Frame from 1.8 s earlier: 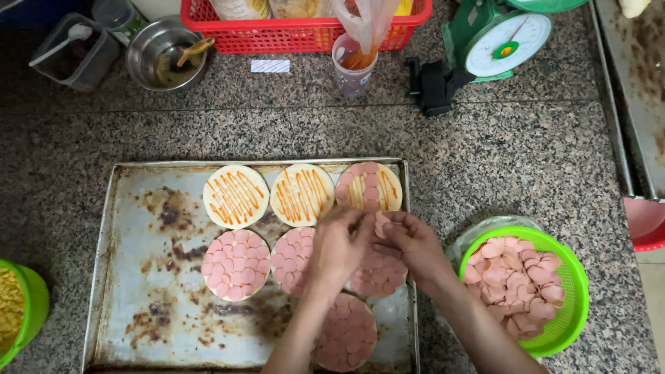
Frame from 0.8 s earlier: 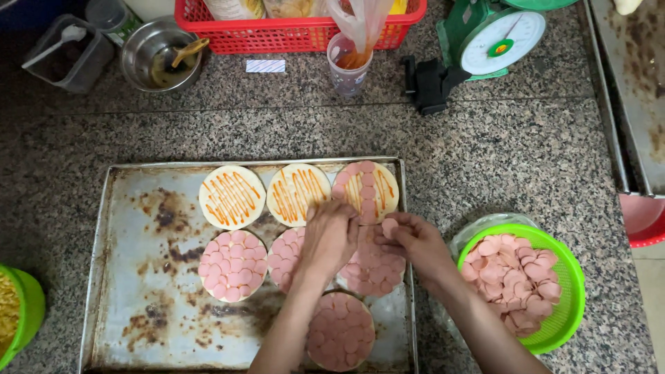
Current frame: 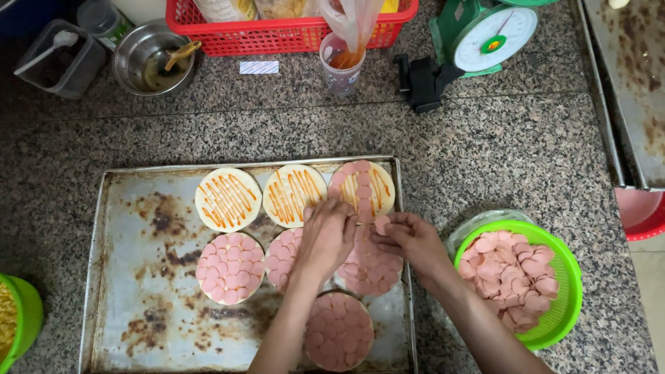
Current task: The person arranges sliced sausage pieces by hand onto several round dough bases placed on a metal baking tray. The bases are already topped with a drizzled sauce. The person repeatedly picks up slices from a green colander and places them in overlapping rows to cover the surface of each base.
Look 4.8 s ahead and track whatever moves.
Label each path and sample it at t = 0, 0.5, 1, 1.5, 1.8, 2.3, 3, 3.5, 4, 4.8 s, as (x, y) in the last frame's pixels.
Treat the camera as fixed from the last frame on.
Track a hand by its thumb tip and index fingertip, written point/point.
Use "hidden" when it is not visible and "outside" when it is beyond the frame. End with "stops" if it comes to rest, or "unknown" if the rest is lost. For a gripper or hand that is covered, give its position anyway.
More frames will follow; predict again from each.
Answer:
small stack of pink sausage slices: (381, 224) (380, 224) (371, 221) (378, 217) (380, 207) (390, 206) (379, 206) hidden hidden hidden
left hand: (357, 219)/(352, 224) (350, 218)/(345, 222) (371, 219)/(369, 210) (357, 213)/(354, 214) (342, 195)/(341, 195) (349, 181)/(346, 184) (376, 204)/(373, 202) (361, 193)/(359, 197) (349, 192)/(345, 198) (370, 230)/(363, 239)
right hand: (386, 228)/(383, 219) (385, 228)/(382, 220) (372, 224)/(369, 215) (375, 219)/(370, 211) (380, 206)/(376, 199) (388, 205)/(384, 202) (383, 205)/(379, 200) (390, 207)/(378, 205) (390, 211)/(381, 208) (522, 236)/(515, 228)

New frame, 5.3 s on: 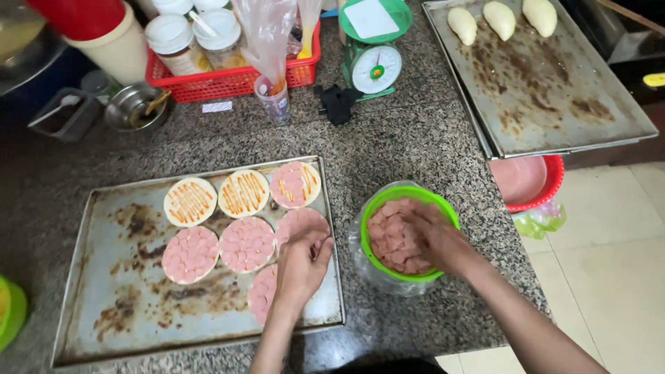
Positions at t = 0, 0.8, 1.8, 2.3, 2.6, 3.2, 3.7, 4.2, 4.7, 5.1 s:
small stack of pink sausage slices: hidden (414, 219) (328, 211) (321, 203) (318, 203) (304, 198) (309, 198) (313, 194) (302, 192) (309, 193)
left hand: (330, 243)/(329, 242) (365, 257)/(365, 252) (272, 205)/(271, 211) (287, 196)/(285, 201) (286, 196)/(284, 200) (295, 194)/(296, 186) (288, 197)/(289, 197) (279, 183)/(278, 186) (291, 184)/(293, 181) (273, 191)/(276, 193)
right hand: (420, 243)/(405, 218) (413, 217)/(409, 208) (329, 211)/(328, 201) (319, 201)/(317, 198) (317, 199)/(316, 197) (309, 187)/(306, 197) (308, 194)/(308, 193) (314, 194)/(315, 190) (310, 194)/(309, 192) (306, 190)/(305, 189)

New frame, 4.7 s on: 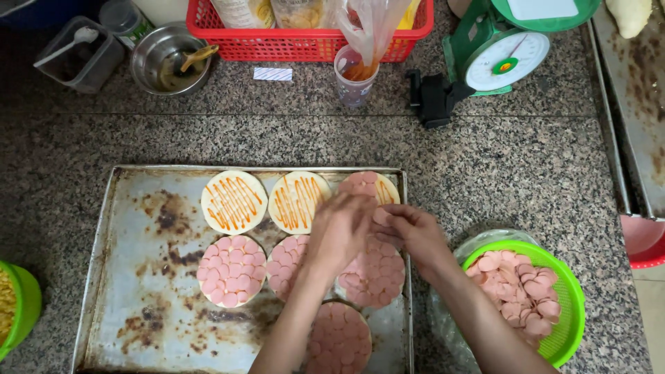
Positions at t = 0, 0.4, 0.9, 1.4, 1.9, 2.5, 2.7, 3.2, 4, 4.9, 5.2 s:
small stack of pink sausage slices: hidden hidden hidden hidden hidden hidden hidden hidden (483, 256) (438, 251) (428, 231)
left hand: (374, 212)/(375, 206) (347, 213)/(349, 215) (347, 207)/(343, 211) (384, 216)/(381, 212) (384, 184)/(381, 188) (375, 181)/(368, 183) (374, 181)/(368, 184) (398, 226)/(385, 234) (415, 272)/(410, 266) (436, 268)/(445, 255) (399, 231)/(398, 230)
right hand: (387, 218)/(382, 210) (385, 215)/(380, 209) (389, 215)/(387, 210) (393, 213)/(391, 208) (425, 207)/(413, 205) (427, 207)/(415, 204) (432, 207)/(419, 205) (527, 252)/(521, 248) (474, 266)/(483, 260) (438, 246)/(430, 233) (426, 226)/(416, 219)

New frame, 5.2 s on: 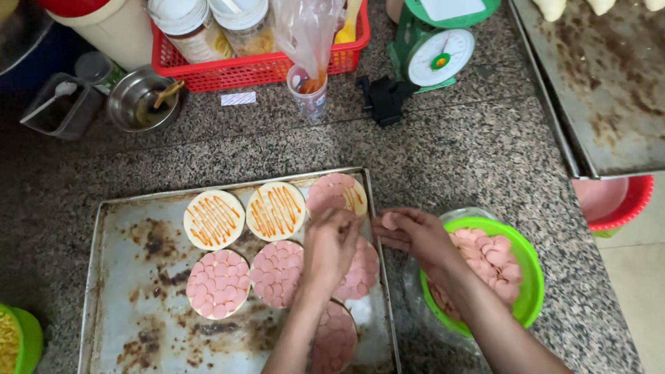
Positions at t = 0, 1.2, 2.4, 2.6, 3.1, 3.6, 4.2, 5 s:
small stack of pink sausage slices: (390, 220) (389, 202) (385, 207) (384, 207) (376, 212) (387, 205) (386, 209) (378, 215)
left hand: (359, 223)/(359, 222) (354, 191)/(348, 195) (358, 202)/(352, 207) (358, 201)/(351, 205) (374, 212)/(369, 209) (340, 206)/(341, 207) (354, 210)/(348, 213) (332, 211)/(332, 210)
right hand: (386, 215)/(379, 211) (390, 200)/(386, 199) (384, 206)/(383, 203) (382, 206)/(382, 202) (381, 205)/(375, 207) (390, 199)/(386, 200) (387, 207)/(385, 205) (379, 212)/(371, 210)

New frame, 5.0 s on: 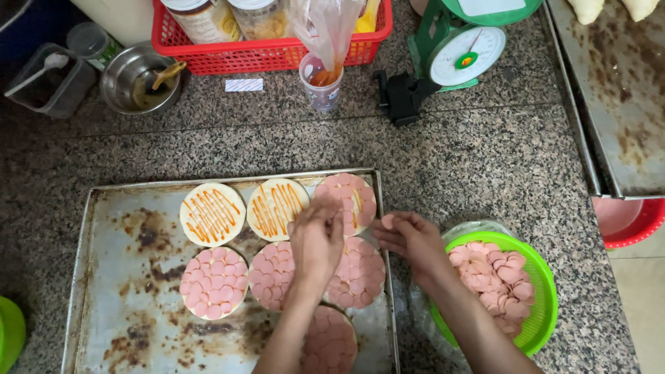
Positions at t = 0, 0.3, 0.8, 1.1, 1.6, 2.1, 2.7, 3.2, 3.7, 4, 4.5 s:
small stack of pink sausage slices: (389, 221) (390, 219) (382, 224) (370, 222) hidden hidden hidden hidden hidden hidden hidden
small stack of pink sausage slices: hidden hidden hidden hidden hidden hidden hidden (458, 261) (400, 244) (387, 227) (393, 218)
left hand: (342, 215)/(341, 214) (360, 226)/(358, 227) (354, 219)/(348, 225) (370, 227)/(367, 225) (352, 194)/(353, 194) (347, 193)/(344, 188) (391, 259)/(387, 254) (403, 274)/(401, 268) (400, 256)/(395, 246) (377, 240)/(376, 238) (368, 200)/(374, 198)
right hand: (390, 218)/(381, 216) (391, 220)/(388, 212) (383, 224)/(382, 219) (374, 224)/(369, 220) (388, 220)/(381, 215) (410, 212)/(402, 207) (458, 292)/(453, 270) (465, 267)/(463, 251) (405, 238)/(398, 234) (391, 222)/(385, 224) (391, 220)/(394, 215)

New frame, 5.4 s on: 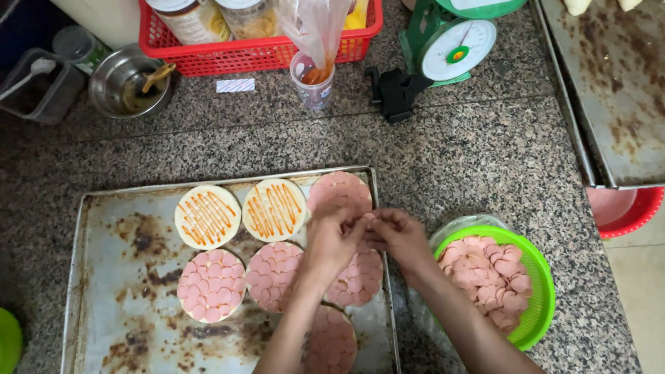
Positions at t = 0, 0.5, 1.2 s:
left hand: (369, 222)/(361, 223) (351, 209)/(349, 211) (327, 220)/(319, 228)
right hand: (369, 219)/(367, 214) (380, 221)/(376, 217) (430, 219)/(420, 214)

